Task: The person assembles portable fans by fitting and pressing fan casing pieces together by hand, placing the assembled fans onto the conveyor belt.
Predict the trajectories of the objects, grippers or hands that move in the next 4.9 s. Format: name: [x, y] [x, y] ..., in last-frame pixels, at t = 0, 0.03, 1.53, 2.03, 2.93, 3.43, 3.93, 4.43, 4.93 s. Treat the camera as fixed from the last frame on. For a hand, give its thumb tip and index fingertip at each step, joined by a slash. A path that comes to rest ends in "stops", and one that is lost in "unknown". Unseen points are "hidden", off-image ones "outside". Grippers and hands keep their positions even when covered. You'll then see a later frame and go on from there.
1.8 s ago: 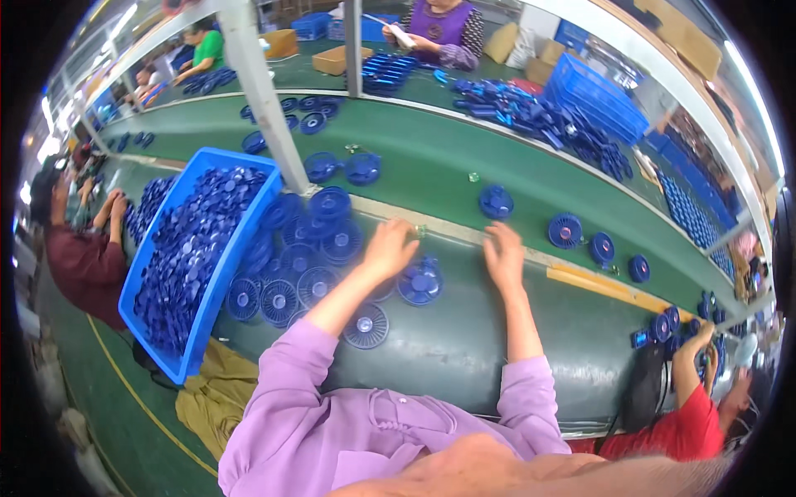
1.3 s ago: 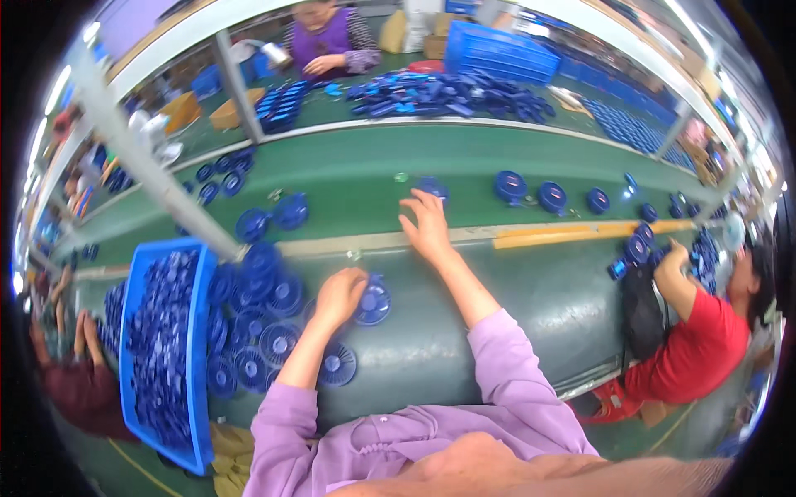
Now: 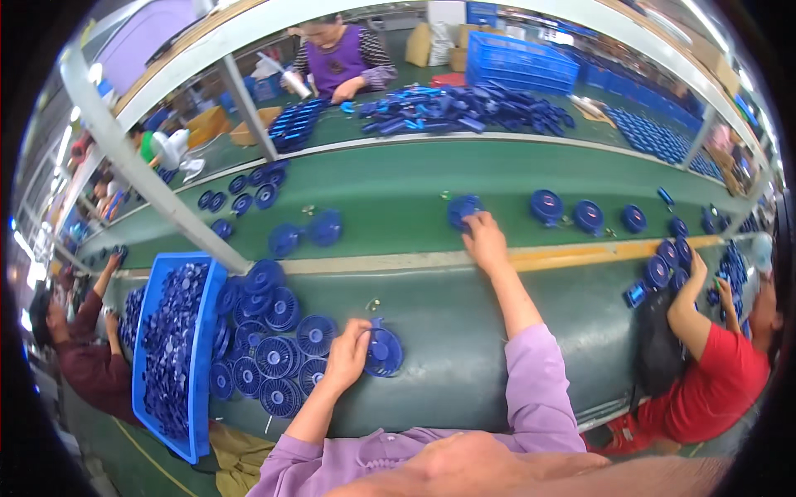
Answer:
blue fan body with blades: [464, 211] [463, 211] [407, 275] [407, 275] [407, 275] [407, 275] [406, 286] [246, 318] [267, 324]
blue fan body with blades: [382, 352] [380, 350] [253, 329] [235, 354] [238, 336] [414, 223] [446, 249] stops
round blue fan grille: hidden hidden [305, 291] [302, 320] hidden hidden hidden hidden hidden
round blue fan grille: hidden hidden hidden hidden hidden [319, 330] [319, 330] [320, 328] [343, 287]
left hand: [366, 333]/[366, 325] [366, 333]/[366, 325] [259, 315]/[276, 301] [282, 308]/[294, 295] [322, 307]/[291, 290] [398, 263]/[384, 235] [403, 267]/[396, 253] [233, 311]/[235, 303] [243, 324]/[248, 306]
right hand: [464, 234]/[466, 218] [466, 233]/[468, 219] [311, 275]/[308, 257] [299, 352]/[283, 295] [330, 286]/[311, 286] [451, 216]/[464, 196] [468, 224]/[470, 209] [330, 337]/[312, 308] [340, 293]/[335, 288]

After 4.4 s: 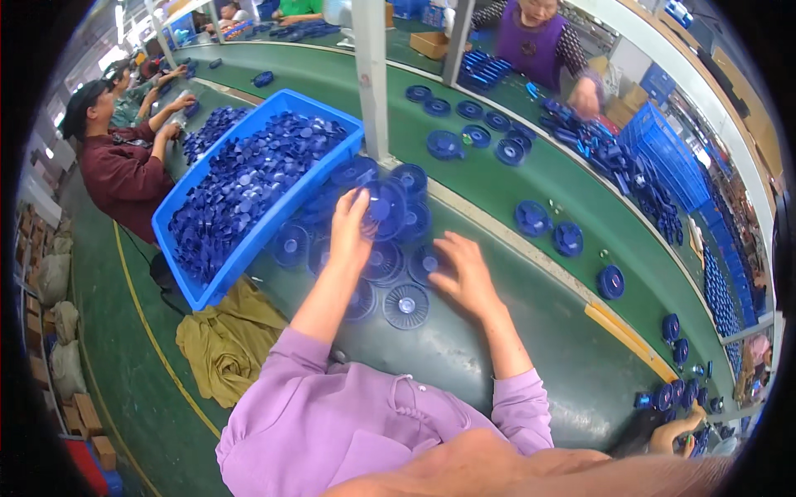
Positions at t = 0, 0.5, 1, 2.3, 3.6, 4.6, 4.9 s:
blue fan body with blades: [381, 211] [403, 232] [448, 268] [609, 250] [665, 278] stops
blue fan body with blades: [532, 219] [532, 219] [532, 219] [532, 219] [532, 219] [527, 247] [509, 241]
blue fan body with blades: [567, 239] [567, 239] [567, 239] hidden [625, 276] hidden hidden
round blue fan grille: [429, 263] [478, 245] [467, 261] hidden hidden hidden hidden
round blue fan grille: hidden hidden hidden hidden hidden [578, 177] [591, 190]
left hand: [368, 195]/[368, 188] [372, 215]/[386, 201] [433, 242]/[447, 231] [474, 305]/[486, 281] [468, 320]/[481, 307] [468, 316]/[481, 292] [472, 326]/[489, 300]
right hand: [438, 277]/[442, 244] [481, 250]/[474, 242] [475, 257]/[483, 231] [589, 254]/[615, 243] [602, 274]/[624, 268] [564, 184]/[583, 172] [582, 204]/[595, 199]

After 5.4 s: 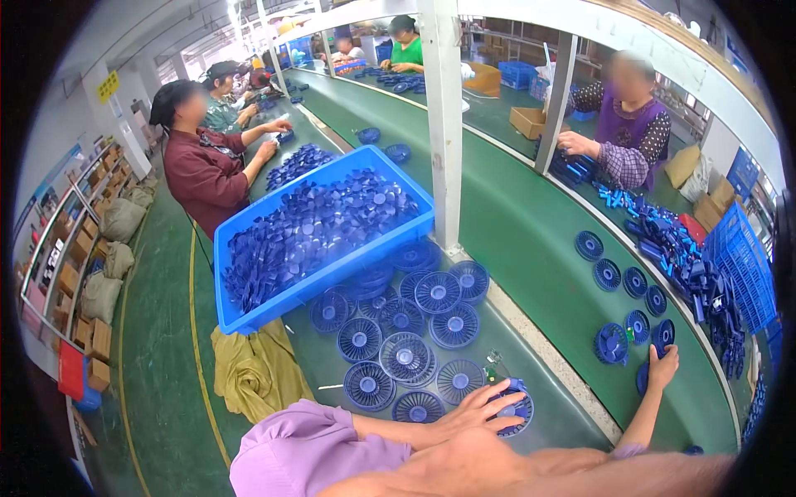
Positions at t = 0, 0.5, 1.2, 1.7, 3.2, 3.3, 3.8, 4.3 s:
blue fan body with blades: [509, 408] [499, 412] stops
round blue fan grille: [663, 335] [627, 367] [539, 415] stops
round blue fan grille: [655, 299] [655, 299] [655, 299] [667, 341] [579, 432] [579, 432] hidden hidden
round blue fan grille: [634, 282] [634, 282] [634, 282] [634, 282] [610, 414] [598, 423] [558, 431] [558, 431]
round blue fan grille: [606, 275] [606, 275] [606, 275] [606, 275] [606, 275] [606, 275] [658, 315] [666, 335]
round blue fan grille: [590, 245] [590, 245] [590, 245] [590, 245] [590, 245] [590, 245] [590, 245] [673, 324]
left hand: [494, 438]/[520, 420] [485, 440]/[512, 419] stops
right hand: [653, 349]/[667, 348] [620, 386]/[631, 385] [650, 328]/[664, 317] [639, 368]/[656, 357] [611, 432]/[618, 415] [614, 416]/[617, 400] [644, 317]/[664, 312] [646, 340]/[663, 325]

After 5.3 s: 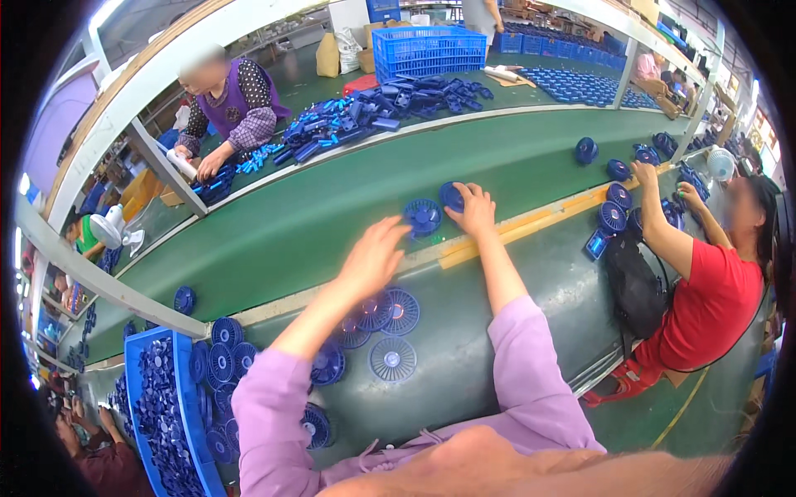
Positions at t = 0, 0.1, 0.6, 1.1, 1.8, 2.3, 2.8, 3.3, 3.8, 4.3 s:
blue fan body with blades: [422, 217] [430, 218] [391, 232] [275, 299] [259, 314] [288, 330] [268, 347] [247, 356] [309, 275] [367, 263]
round blue fan grille: [454, 196] [453, 195] [451, 195] [347, 309] [293, 335] [242, 345] [267, 349] hidden hidden hidden
left hand: [398, 256]/[405, 229] [419, 234]/[428, 210] [374, 219]/[373, 213] [285, 315]/[282, 296] [249, 321]/[258, 301] [270, 314]/[289, 294] [274, 315]/[294, 299] [268, 331]/[281, 310] [295, 334]/[290, 336] [310, 343]/[307, 346]
right hand: [450, 210]/[457, 183] [449, 212]/[456, 184] [444, 212]/[449, 187] [389, 301]/[364, 282] [356, 307]/[339, 295] [320, 298]/[318, 270] [299, 355]/[279, 309] [290, 370]/[281, 302] [336, 273]/[343, 229] [343, 312]/[336, 289]

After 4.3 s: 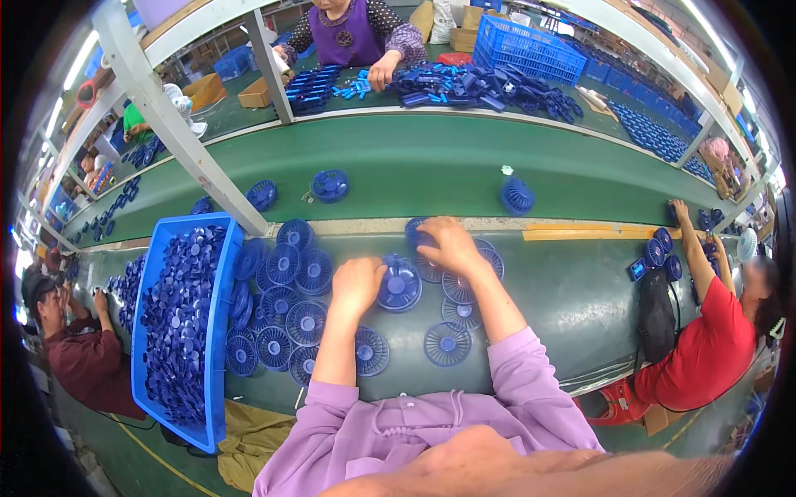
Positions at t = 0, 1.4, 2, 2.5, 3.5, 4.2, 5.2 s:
blue fan body with blades: [398, 285] [359, 252] [474, 178] [580, 185] stops
blue fan body with blades: [330, 186] [330, 186] [380, 180] [398, 183] [429, 235] [462, 181] [548, 183]
blue fan body with blades: [261, 195] [261, 195] [261, 195] [261, 195] [261, 195] [261, 195] [391, 198]
round blue fan grille: [430, 265] [430, 265] [430, 265] [432, 258] [414, 238] hidden hidden
round blue fan grille: [486, 263] [486, 263] [486, 263] [486, 263] [486, 263] [486, 263] [483, 240]
round blue fan grille: [422, 232] [401, 241] hidden hidden hidden hidden hidden
left hand: [385, 268]/[377, 271] [367, 236]/[378, 224] [382, 191]/[369, 184] [380, 190]/[372, 179] [384, 219]/[400, 212] [404, 203]/[398, 193] [365, 189]/[369, 187]
right hand: [422, 248]/[421, 226] [387, 269]/[395, 215] [457, 198]/[474, 170] [427, 278]/[424, 238] [394, 259]/[409, 206] [435, 192]/[447, 166] [485, 241]/[493, 220]

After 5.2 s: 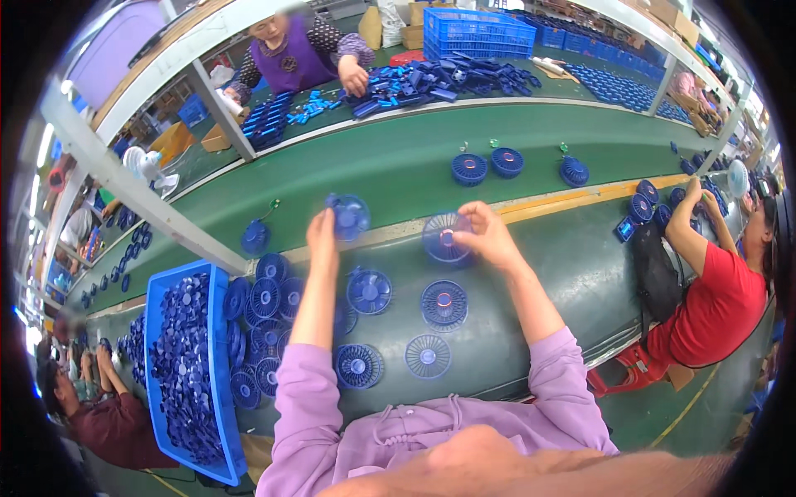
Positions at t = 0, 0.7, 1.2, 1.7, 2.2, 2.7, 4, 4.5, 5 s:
blue fan body with blades: [347, 217] [370, 255] [365, 254] [364, 255] [377, 257] [371, 238] [469, 159] stops
blue fan body with blades: [255, 236] [255, 236] [255, 236] [255, 236] [255, 236] [255, 236] [357, 267] [359, 265] [407, 194]
round blue fan grille: [448, 239] [375, 254] [370, 255] hidden hidden hidden hidden hidden hidden
round blue fan grille: [455, 251] [455, 251] [455, 251] [455, 251] [455, 251] [455, 251] [370, 259] hidden hidden
left hand: [330, 210]/[335, 208] [343, 248]/[357, 233] [347, 247]/[347, 230] [359, 254]/[351, 233] [382, 258]/[370, 234] [369, 243]/[367, 223] [347, 241]/[373, 228] [363, 264]/[352, 243] [371, 251]/[353, 230]
right hand: [453, 238]/[457, 215] [377, 272]/[375, 225] [380, 269]/[378, 226] [378, 271]/[371, 236] [387, 240]/[369, 255] [378, 243]/[372, 224] [375, 272]/[380, 216] [371, 267]/[370, 235] [402, 193]/[416, 169]

